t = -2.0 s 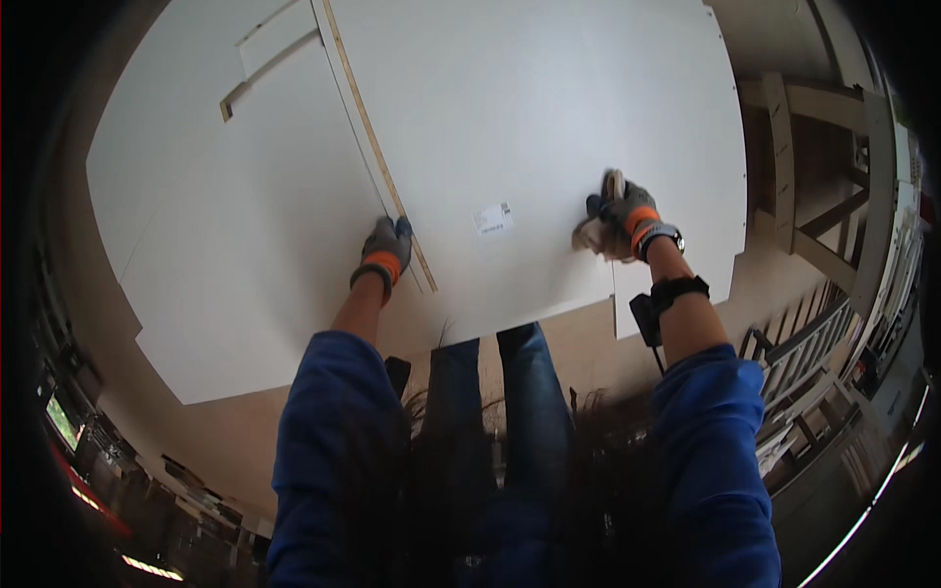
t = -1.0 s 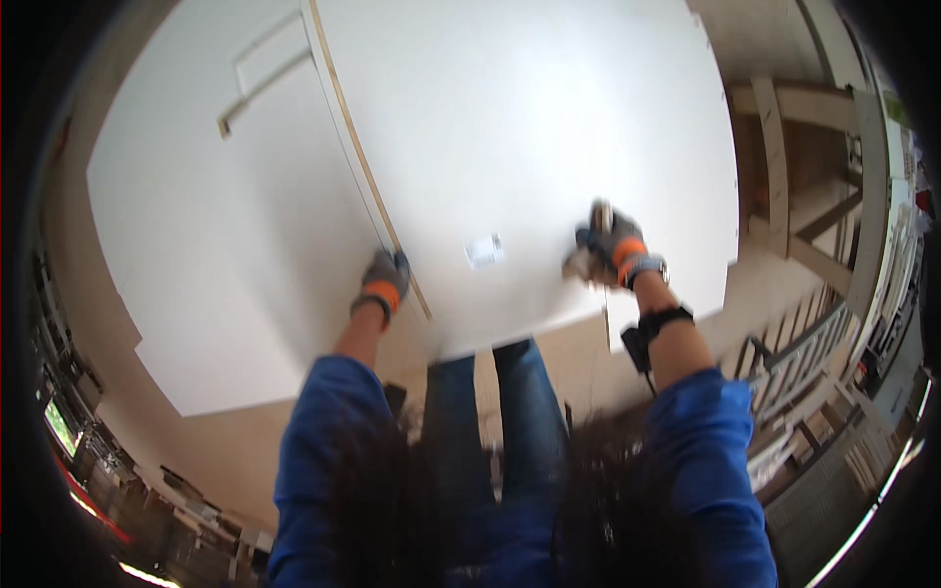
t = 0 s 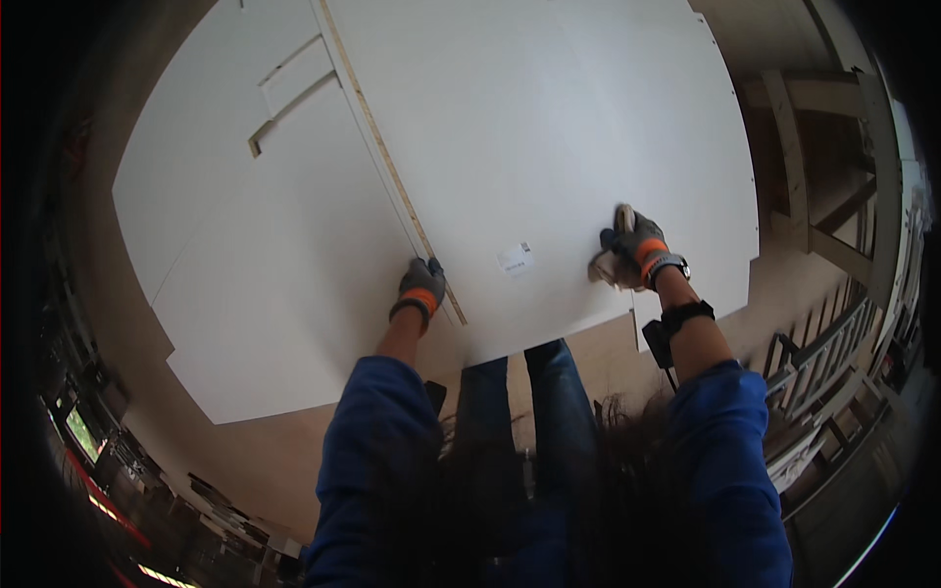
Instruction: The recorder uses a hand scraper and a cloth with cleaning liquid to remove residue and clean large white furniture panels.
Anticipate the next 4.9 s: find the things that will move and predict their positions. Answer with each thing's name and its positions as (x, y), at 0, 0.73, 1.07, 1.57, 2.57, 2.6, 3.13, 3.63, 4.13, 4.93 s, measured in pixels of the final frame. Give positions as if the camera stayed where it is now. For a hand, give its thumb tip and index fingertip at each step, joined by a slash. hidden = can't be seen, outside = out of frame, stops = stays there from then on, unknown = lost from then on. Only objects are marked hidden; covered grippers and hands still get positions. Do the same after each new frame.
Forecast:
beige cleaning cloth: (610, 262) (609, 265) (608, 264) (678, 357) outside outside outside outside outside outside
left hand: (434, 261)/(424, 270) (432, 265)/(422, 273) (433, 263)/(422, 273) (406, 382)/(408, 389) (605, 407)/(602, 391) (637, 429)/(627, 417) outside/(659, 582) outside/(644, 586) (615, 547)/(607, 541) (612, 521)/(614, 509)
right hand: (609, 241)/(619, 214) (606, 236)/(621, 221) (607, 237)/(621, 222) (726, 336)/(696, 323) outside outside outside outside outside outside

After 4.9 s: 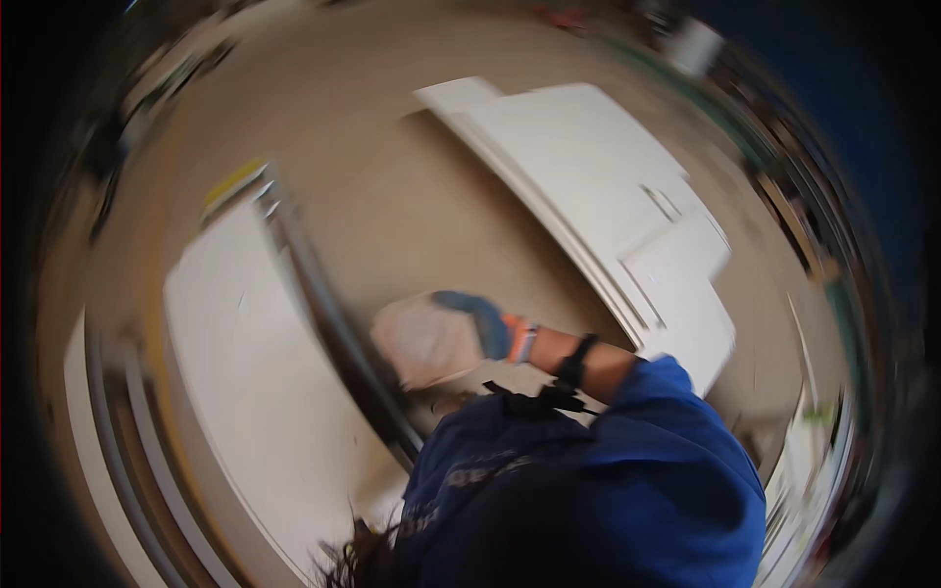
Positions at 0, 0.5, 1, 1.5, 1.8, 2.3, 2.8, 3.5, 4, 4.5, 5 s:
beige cleaning cloth: (426, 341) (371, 375) (320, 346) (318, 400) (321, 419) (328, 438) (326, 402) (348, 258) (341, 296) (319, 284) (326, 291)
yellow-handled scraper: (351, 545) (351, 545) (357, 543) outside outside outside stops
large white panel with drilled holes: (279, 404) (279, 404) (279, 404) (279, 404) (279, 404) (279, 404) (279, 404) (279, 404) (279, 404) (279, 404) (270, 331)
left hand: (346, 507)/(353, 508) (382, 536)/(396, 557) (375, 514)/(390, 534) (398, 575)/(412, 580) outside outside (451, 553)/(453, 574) (397, 449)/(409, 459) (322, 450)/(317, 474) (217, 412)/(202, 429) (207, 412)/(210, 429)
right hand: (438, 306)/(414, 317) (354, 331)/(351, 357) (288, 324)/(302, 347) (280, 386)/(298, 403) (285, 405)/(303, 421) (287, 418)/(304, 435) (296, 371)/(305, 396) (325, 236)/(328, 260) (319, 293)/(335, 293) (321, 284)/(310, 284) (312, 285)/(326, 288)

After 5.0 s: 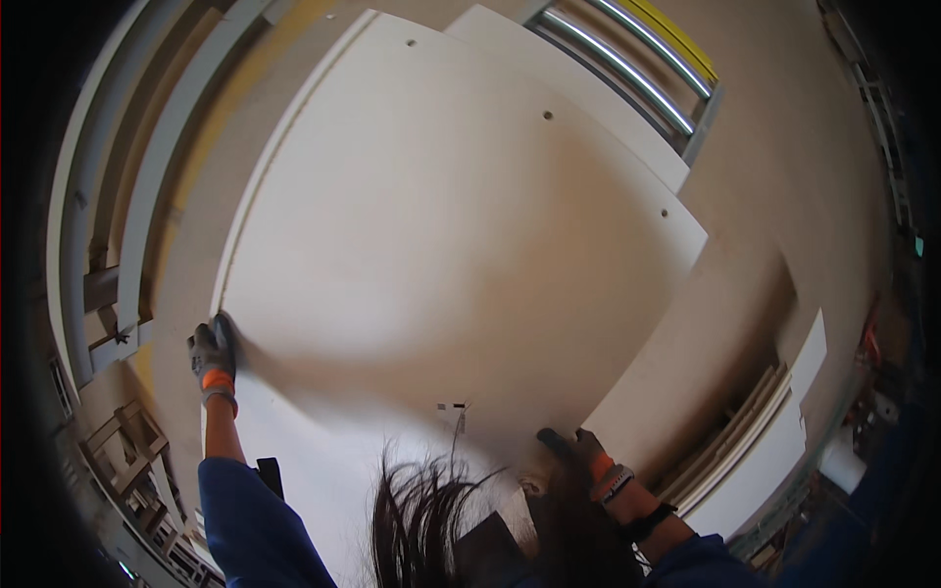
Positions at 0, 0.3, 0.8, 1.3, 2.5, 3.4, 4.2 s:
beige cleaning cloth: (538, 482) (552, 474) (615, 417) (637, 438) outside (345, 417) (344, 544)
large white panel with drilled holes: (426, 353) (424, 344) (455, 312) (399, 375) outside (336, 502) (372, 451)
left hand: (220, 321)/(211, 336) (226, 311)/(220, 333) (252, 247)/(231, 270) (359, 497)/(323, 502) (550, 581)/(560, 572) (394, 563)/(410, 554) outside/(421, 578)
right hand: (542, 437)/(545, 436) (554, 430)/(558, 426) (615, 372)/(612, 372) (648, 408)/(634, 398) outside (317, 427)/(339, 393) (335, 551)/(329, 527)

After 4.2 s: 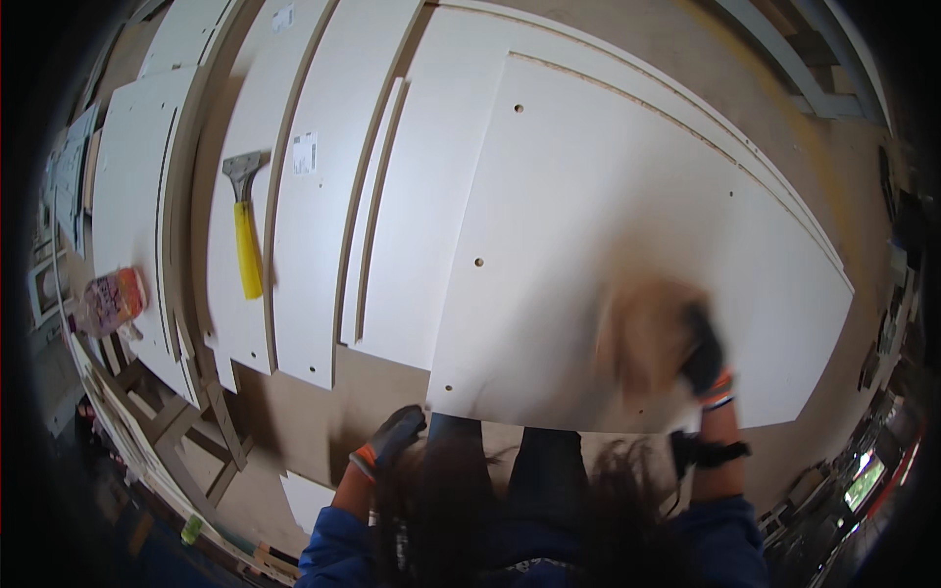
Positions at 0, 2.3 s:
beige cleaning cloth: (644, 335) (744, 309)
left hand: (415, 418)/(424, 411) (408, 457)/(403, 451)
right hand: (672, 340)/(659, 308) (715, 303)/(730, 299)

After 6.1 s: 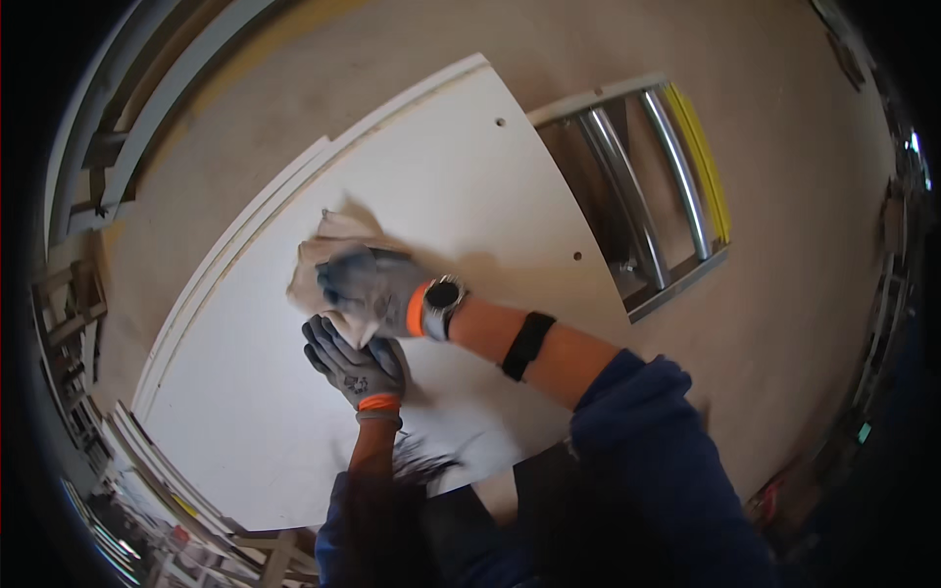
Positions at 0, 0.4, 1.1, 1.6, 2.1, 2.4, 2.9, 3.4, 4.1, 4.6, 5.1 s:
beige cleaning cloth: (335, 268) (649, 127) (648, 459) outside outside outside outside outside (213, 573) (200, 580) outside
plastic bottle with purple cap: (175, 541) (175, 541) (175, 541) (175, 541) (175, 541) (175, 541) (175, 541) (175, 541) (179, 535) (171, 568) outside
left hand: (369, 336)/(320, 316) (364, 331)/(317, 308) (363, 365)/(342, 343) outside/(347, 577) outside outside outside outside (184, 524)/(185, 526) (184, 556)/(167, 548) outside
right hand: (371, 272)/(361, 252) (622, 143)/(625, 117) (679, 459)/(661, 447) outside outside outside outside outside/(206, 584) (204, 580)/(205, 563) (194, 587)/(189, 568) outside

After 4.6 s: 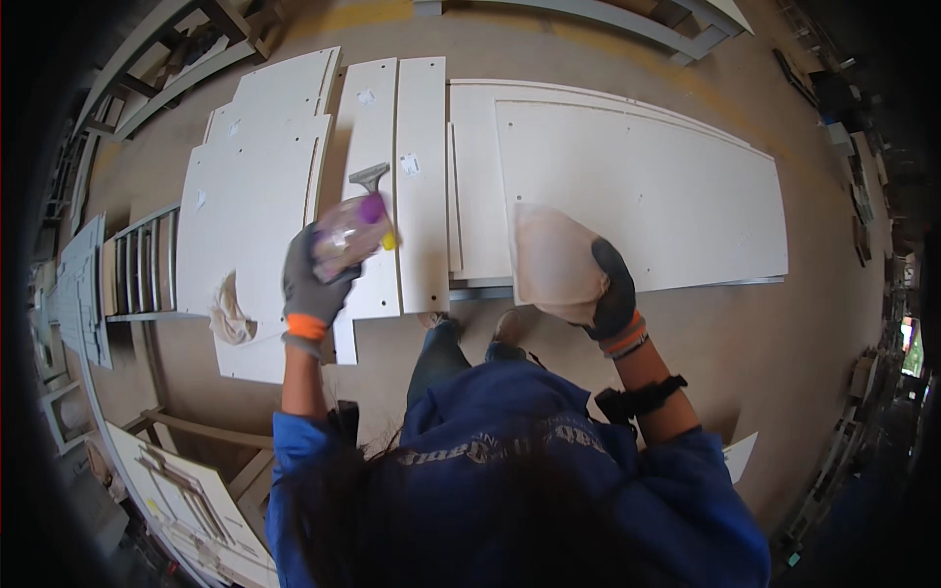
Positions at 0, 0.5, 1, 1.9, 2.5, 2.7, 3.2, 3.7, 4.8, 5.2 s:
beige cleaning cloth: (557, 265) (593, 290) (611, 298) (578, 273) (699, 341) (719, 356) (725, 388) (777, 340) (770, 213) (765, 215)
plastic bottle with purple cap: (348, 235) (569, 255) (655, 301) (322, 269) (250, 247) (256, 250) (256, 250) hidden hidden hidden
left hand: (355, 268)/(318, 227) (460, 247)/(511, 193) (531, 253)/(583, 225) (342, 271)/(312, 257) (276, 248)/(266, 262) (358, 259)/(348, 263) (598, 288)/(586, 277) (668, 260)/(653, 245) (726, 186)/(726, 165) (726, 184)/(726, 163)
right hand: (606, 243)/(557, 230) (648, 258)/(578, 240) (662, 264)/(607, 249) (633, 256)/(581, 242) (731, 357)/(710, 325) (746, 375)/(732, 342) (742, 403)/(734, 379) (789, 353)/(781, 334) (766, 215)/(773, 216) (761, 212)/(765, 214)

